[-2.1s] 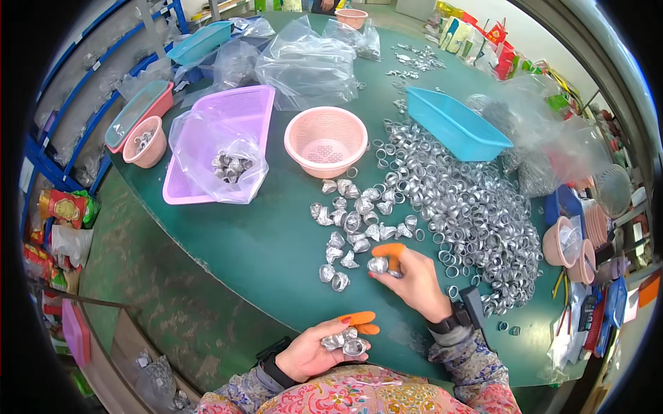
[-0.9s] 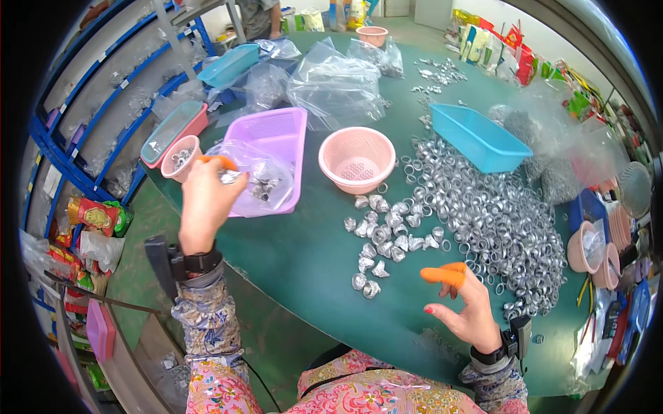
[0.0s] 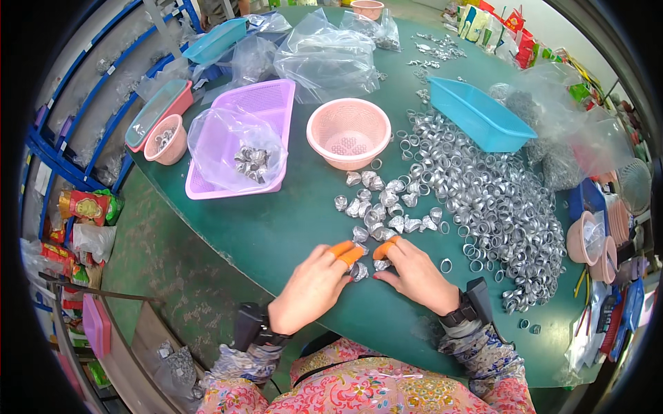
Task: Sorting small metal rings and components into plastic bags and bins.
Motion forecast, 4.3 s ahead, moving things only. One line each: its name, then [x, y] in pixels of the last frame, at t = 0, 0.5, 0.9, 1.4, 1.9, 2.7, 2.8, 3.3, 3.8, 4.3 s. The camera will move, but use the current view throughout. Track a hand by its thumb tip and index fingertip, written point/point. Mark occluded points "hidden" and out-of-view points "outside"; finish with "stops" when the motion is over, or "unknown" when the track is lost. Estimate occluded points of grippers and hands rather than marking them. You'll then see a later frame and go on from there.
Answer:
handful of silver rings: hidden [386, 268] [348, 315] [340, 305] [344, 309] [338, 295] [337, 297] [338, 290] [242, 225] hidden
left hand: [350, 279]/[361, 252] [324, 266]/[325, 251] [346, 291]/[369, 287] [333, 278]/[358, 278] [342, 285]/[361, 282] [325, 266]/[353, 263] [326, 266]/[352, 261] [329, 272]/[349, 265] [228, 201]/[243, 186] [249, 142]/[252, 132]
right hand: [379, 276]/[375, 252] [379, 281]/[376, 257] [352, 332]/[339, 298] [366, 257]/[364, 247] [357, 245]/[361, 224] [347, 279]/[343, 263] [348, 284]/[343, 267] [341, 292]/[337, 265] [338, 294]/[329, 244] [395, 278]/[404, 230]

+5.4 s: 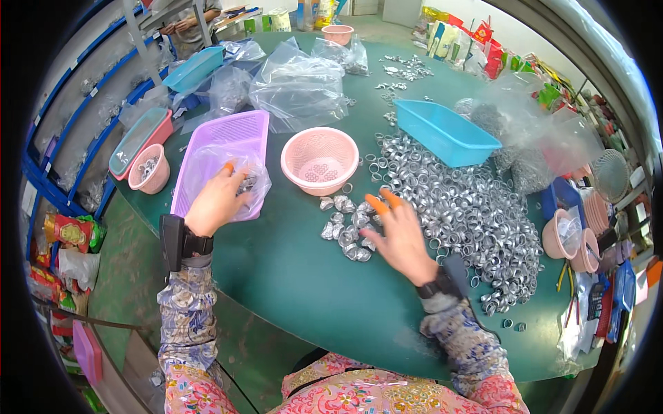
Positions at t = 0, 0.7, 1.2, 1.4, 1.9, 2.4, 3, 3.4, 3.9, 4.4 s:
chunky silver ring: hidden [400, 284] [387, 294] [368, 337] stops
chunky silver ring: hidden [360, 290] [360, 290] [360, 290] [363, 314] [366, 325] stops
chunky silver ring: hidden [371, 280] [371, 280] [371, 280] [374, 309] [386, 316] stops
chunky silver ring: hidden [346, 269] [346, 269] [346, 269] [346, 269] [346, 269] [335, 271] [320, 279] [323, 280] [321, 286]
left hand: [242, 201]/[242, 174] [351, 323]/[354, 288] [351, 311]/[349, 291] [348, 313]/[345, 291] [364, 328]/[367, 305] [343, 291]/[334, 265] [336, 283]/[334, 260] [325, 293]/[317, 260] [325, 291]/[313, 265] [323, 297]/[318, 280]
right hand: [364, 234]/[369, 204] [409, 307]/[397, 291] [396, 304]/[390, 285] [392, 319]/[387, 301] [395, 319]/[385, 303] [366, 279]/[374, 246] [357, 270]/[354, 246] [351, 264]/[342, 245] [350, 246]/[338, 233] [342, 244]/[330, 229]

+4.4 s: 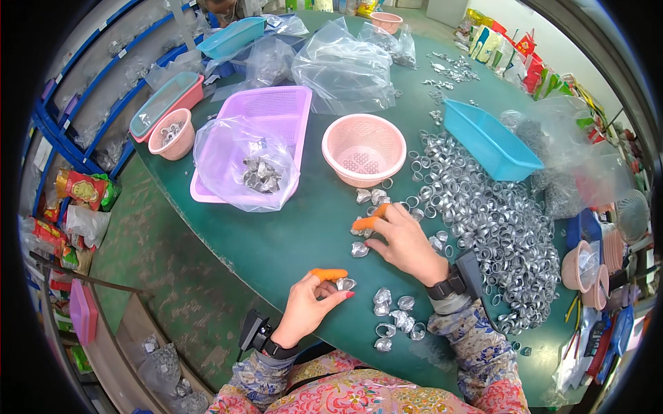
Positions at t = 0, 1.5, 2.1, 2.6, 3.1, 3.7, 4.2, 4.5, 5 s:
chunky silver ring: [358, 226] [358, 226] [358, 226] [358, 226] [358, 226] [358, 226] [358, 226] [358, 226] [337, 228]
chunky silver ring: [359, 249] [359, 276] [372, 291] [372, 291] hidden hidden hidden hidden hidden
chunky silver ring: [363, 229] [363, 229] [361, 230] [365, 265] hidden hidden hidden hidden hidden
left hand: [344, 294]/[341, 274] [363, 290]/[359, 266] [362, 240]/[363, 217] [364, 282]/[365, 254] [395, 259]/[403, 244] [387, 259]/[397, 249] [403, 244]/[405, 235] [375, 257]/[378, 249] [326, 245]/[327, 230]
right hand: [374, 241]/[364, 224] [387, 280]/[382, 261] [386, 227]/[386, 212] [400, 271]/[394, 255] [439, 254]/[437, 238] [434, 262]/[443, 246] [420, 277]/[423, 257] [387, 221]/[395, 200] [388, 248]/[392, 232]

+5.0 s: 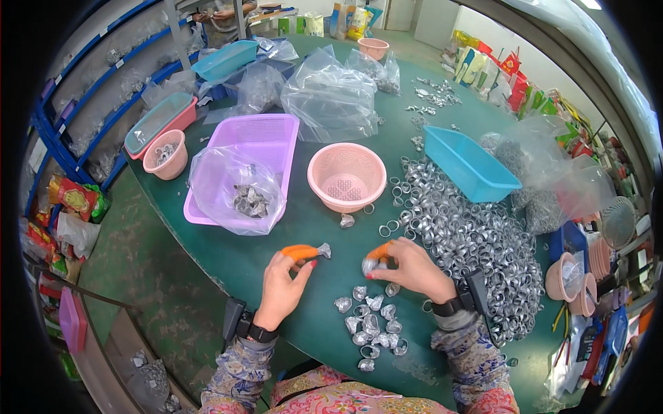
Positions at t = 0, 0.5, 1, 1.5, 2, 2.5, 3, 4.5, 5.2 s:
chunky silver ring: [324, 250] [322, 253] [339, 278] [343, 283] [330, 292] [323, 302] [330, 274] hidden hidden
chunky silver ring: [366, 364] [366, 364] [366, 364] [366, 364] [366, 364] [368, 370] [344, 299] hidden hidden
chunky silver ring: [347, 220] [348, 222] [379, 260] [379, 263] [371, 254] [371, 254] [371, 254] hidden hidden
left hand: [314, 266]/[315, 252] [327, 260]/[326, 241] [343, 290]/[348, 265] [345, 298]/[350, 270] [337, 305]/[334, 280] [330, 315]/[324, 291] [331, 283]/[333, 268] [414, 346]/[421, 337] [416, 335]/[421, 327]
right hand: [373, 269]/[377, 254] [351, 228]/[357, 222] [378, 261]/[365, 262] [390, 261]/[375, 247] [378, 351]/[383, 307] [360, 377]/[349, 350] [343, 307]/[340, 282] [550, 390]/[557, 387] [545, 373]/[554, 371]

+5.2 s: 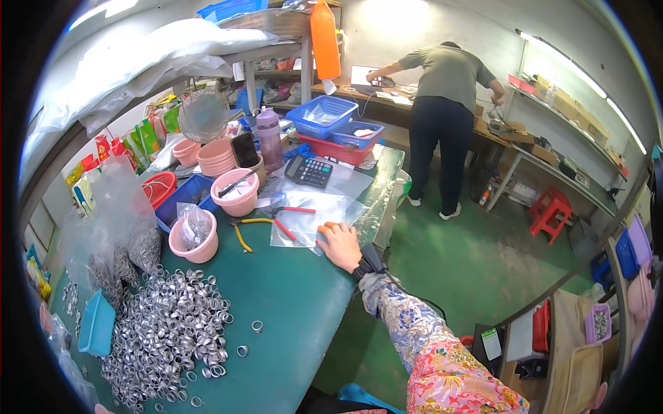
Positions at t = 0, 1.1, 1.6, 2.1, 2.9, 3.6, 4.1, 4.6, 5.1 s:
brown-handled metal pick: hidden hidden [283, 348] outside outside outside outside outside outside
right hand: [319, 243]/[321, 229] [358, 138]/[361, 136] [283, 333]/[281, 334] outside outside outside outside outside outside

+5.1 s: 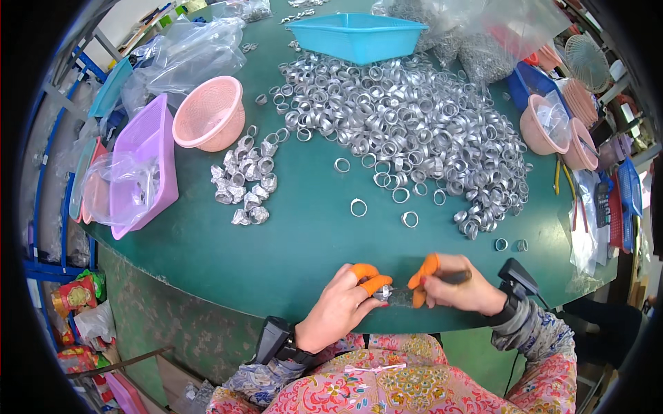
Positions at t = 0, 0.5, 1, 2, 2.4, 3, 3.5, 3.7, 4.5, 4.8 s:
brown-handled metal pick: [431, 283] [433, 284] [433, 289] [432, 305] [436, 298] [418, 315] [429, 307] [429, 311] [434, 303] [438, 285]
right hand: [424, 282]/[415, 285] [420, 287]/[413, 289] [419, 300]/[413, 293] [422, 315]/[417, 303] [424, 312]/[416, 298] [422, 316]/[421, 318] [421, 315]/[416, 308] [425, 313]/[418, 306] [424, 307]/[417, 293] [424, 304]/[419, 286]

